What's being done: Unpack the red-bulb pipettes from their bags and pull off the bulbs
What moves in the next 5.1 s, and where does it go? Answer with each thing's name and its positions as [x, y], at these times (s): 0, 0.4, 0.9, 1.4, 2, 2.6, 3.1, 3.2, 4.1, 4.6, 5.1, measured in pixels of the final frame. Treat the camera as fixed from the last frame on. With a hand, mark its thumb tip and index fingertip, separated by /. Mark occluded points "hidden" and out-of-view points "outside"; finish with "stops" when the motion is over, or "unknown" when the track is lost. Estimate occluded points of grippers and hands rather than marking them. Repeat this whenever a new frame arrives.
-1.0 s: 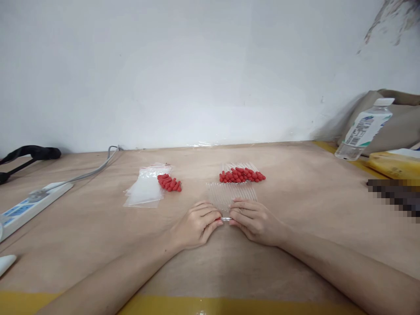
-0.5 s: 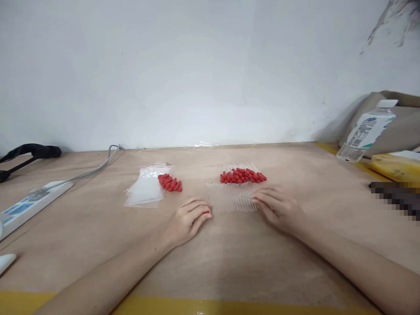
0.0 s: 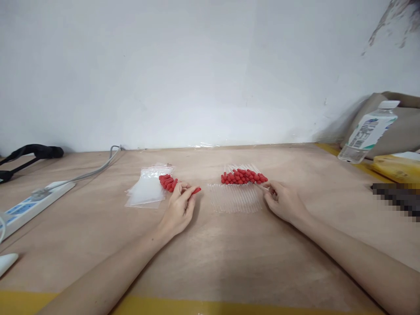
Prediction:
red rubber bulb: [196, 191] [165, 165] [165, 174] [163, 176] hidden hidden hidden hidden hidden hidden hidden
red rubber bulb: hidden hidden hidden hidden [225, 176] [222, 171] [213, 209] [215, 210] [219, 217] [222, 222] [221, 225]
clear glass pipette tube: hidden hidden hidden hidden hidden [225, 163] [232, 211] [231, 209] [227, 218] [229, 222] [229, 225]
left hand: [194, 196]/[200, 188] [167, 171]/[164, 163] [171, 174]/[167, 174] [168, 171]/[164, 175] [226, 177]/[221, 178] [221, 173]/[218, 180] [207, 213]/[206, 212] [210, 216]/[208, 215] [223, 222]/[227, 219] [223, 225]/[225, 226] [220, 227]/[224, 228]
right hand: [268, 192]/[262, 188] [262, 194]/[258, 191] [262, 194]/[254, 191] [261, 193]/[255, 189] [264, 189]/[259, 188] [265, 187]/[260, 184] [241, 219]/[235, 199] [237, 219]/[232, 205] [233, 221]/[230, 224] [234, 225]/[234, 228] [238, 228]/[233, 225]

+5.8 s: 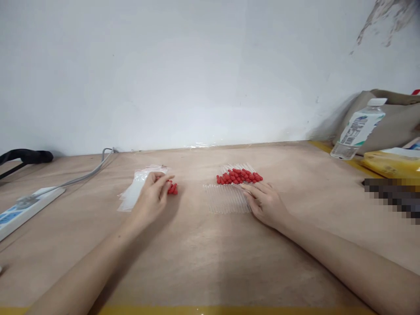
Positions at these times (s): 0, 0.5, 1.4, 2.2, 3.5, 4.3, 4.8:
red rubber bulb: [169, 181] [158, 178] [160, 181] hidden hidden hidden hidden
red rubber bulb: hidden hidden hidden [251, 175] [226, 207] [224, 219] [264, 184]
clear glass pipette tube: hidden hidden hidden hidden [215, 208] [217, 218] [189, 189]
left hand: [169, 184]/[175, 179] [164, 178]/[165, 172] [167, 180]/[167, 178] [207, 217]/[212, 195] [211, 212]/[216, 206] [211, 221]/[217, 219] [179, 196]/[185, 191]
right hand: [247, 192]/[241, 187] [242, 194]/[239, 195] [235, 206]/[235, 200] [244, 175]/[244, 171] [232, 210]/[224, 205] [227, 218]/[222, 216] [259, 186]/[255, 179]

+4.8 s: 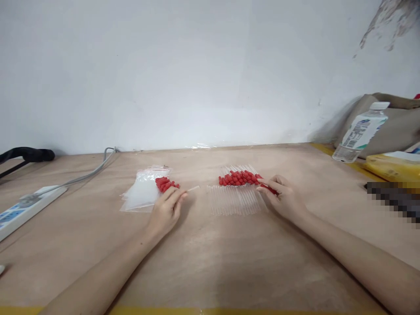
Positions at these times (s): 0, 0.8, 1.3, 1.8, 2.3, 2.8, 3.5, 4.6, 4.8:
red rubber bulb: [266, 186] [273, 180] [272, 186] stops
clear glass pipette tube: [192, 190] [196, 190] [197, 195] [207, 198] hidden hidden hidden hidden hidden
red rubber bulb: hidden hidden hidden hidden [228, 173] [218, 170] [215, 208] [224, 219] [223, 221]
clear glass pipette tube: hidden hidden hidden hidden hidden [228, 166] [231, 209] [228, 219] [227, 222]
left hand: [182, 197]/[187, 192] [186, 196]/[190, 195] [196, 199]/[196, 197] [209, 193]/[207, 196] [239, 173]/[229, 176] [224, 170]/[222, 177] [210, 208]/[206, 208] [224, 224]/[228, 218] [224, 226]/[227, 223]
right hand: [262, 188]/[257, 182] [269, 184]/[267, 179] [275, 187]/[275, 188] [272, 182]/[273, 183] [275, 178]/[274, 182] [274, 178]/[273, 182] [237, 213]/[230, 201] [231, 222]/[230, 223] [232, 224]/[234, 227]

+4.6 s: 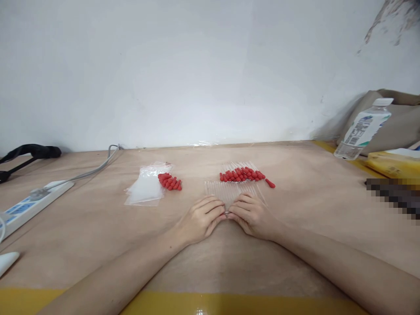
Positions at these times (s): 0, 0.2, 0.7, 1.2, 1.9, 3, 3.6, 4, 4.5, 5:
red rubber bulb: [224, 213] [223, 214] [220, 219] [192, 192] [165, 169] [164, 173] hidden hidden hidden hidden
clear glass pipette tube: [228, 213] [227, 216] [228, 219] [256, 182] [261, 189] hidden hidden hidden hidden hidden
red rubber bulb: hidden hidden hidden hidden hidden [227, 173] [220, 175] [217, 208] [217, 213] [220, 216]
clear glass pipette tube: hidden hidden hidden hidden hidden hidden [224, 166] [234, 209] [228, 212] [225, 215]
left hand: [224, 218]/[228, 212] [224, 220]/[227, 217] [222, 223]/[227, 221] [192, 192]/[196, 188] [168, 171]/[163, 169] [230, 176]/[223, 178] [218, 178]/[214, 182] [211, 211]/[211, 208] [220, 218]/[224, 205] [222, 219]/[228, 210]
right hand: [231, 216]/[230, 216] [232, 218]/[233, 220] [235, 222]/[234, 220] [263, 184]/[260, 185] [266, 191]/[261, 187] [272, 176]/[269, 178] [266, 181]/[265, 170] [239, 214]/[232, 197] [234, 213]/[230, 211] [230, 217]/[224, 212]

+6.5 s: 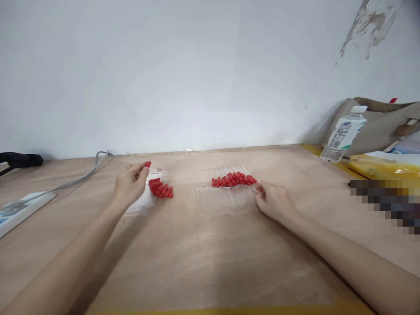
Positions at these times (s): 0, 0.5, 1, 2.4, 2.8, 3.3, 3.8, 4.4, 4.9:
red rubber bulb: [147, 164] [152, 177] [153, 181] stops
red rubber bulb: hidden hidden hidden [244, 186] [226, 215] [225, 223] [226, 228] [227, 234] [253, 203]
clear glass pipette tube: hidden hidden hidden [232, 180] [213, 214] [219, 221] [218, 228] [218, 232] [219, 232]
left hand: [150, 170]/[152, 164] [156, 176]/[152, 177] [148, 171]/[150, 175] [204, 214]/[211, 203] [209, 217]/[215, 210] [216, 224]/[219, 220] [212, 232]/[218, 229] [211, 235]/[216, 233] [211, 236]/[217, 234]
right hand: [261, 193]/[257, 191] [260, 195]/[254, 191] [252, 193]/[251, 190] [252, 191]/[246, 188] [240, 215]/[229, 214] [226, 223]/[223, 221] [229, 227]/[222, 224] [231, 231]/[224, 229] [235, 228]/[227, 228]

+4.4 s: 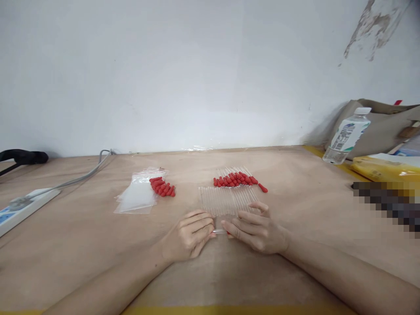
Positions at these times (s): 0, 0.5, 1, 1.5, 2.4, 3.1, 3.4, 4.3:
red rubber bulb: [228, 233] [255, 203] [274, 180] [268, 183] [267, 186] [269, 186] hidden hidden
clear glass pipette tube: [220, 231] [220, 231] [193, 192] [193, 195] [198, 201] [198, 201] [198, 201] hidden
left hand: [212, 233]/[217, 232] [212, 234]/[218, 233] [185, 200]/[190, 195] [190, 198]/[195, 194] [200, 217]/[197, 194] [201, 215]/[198, 196] [199, 208]/[198, 194] [198, 204]/[199, 195]
right hand: [233, 230]/[226, 227] [236, 227]/[228, 227] [269, 181]/[267, 174] [268, 183]/[270, 184] [268, 180]/[269, 183] [262, 188]/[266, 179] [263, 184]/[266, 178] [246, 174]/[246, 177]

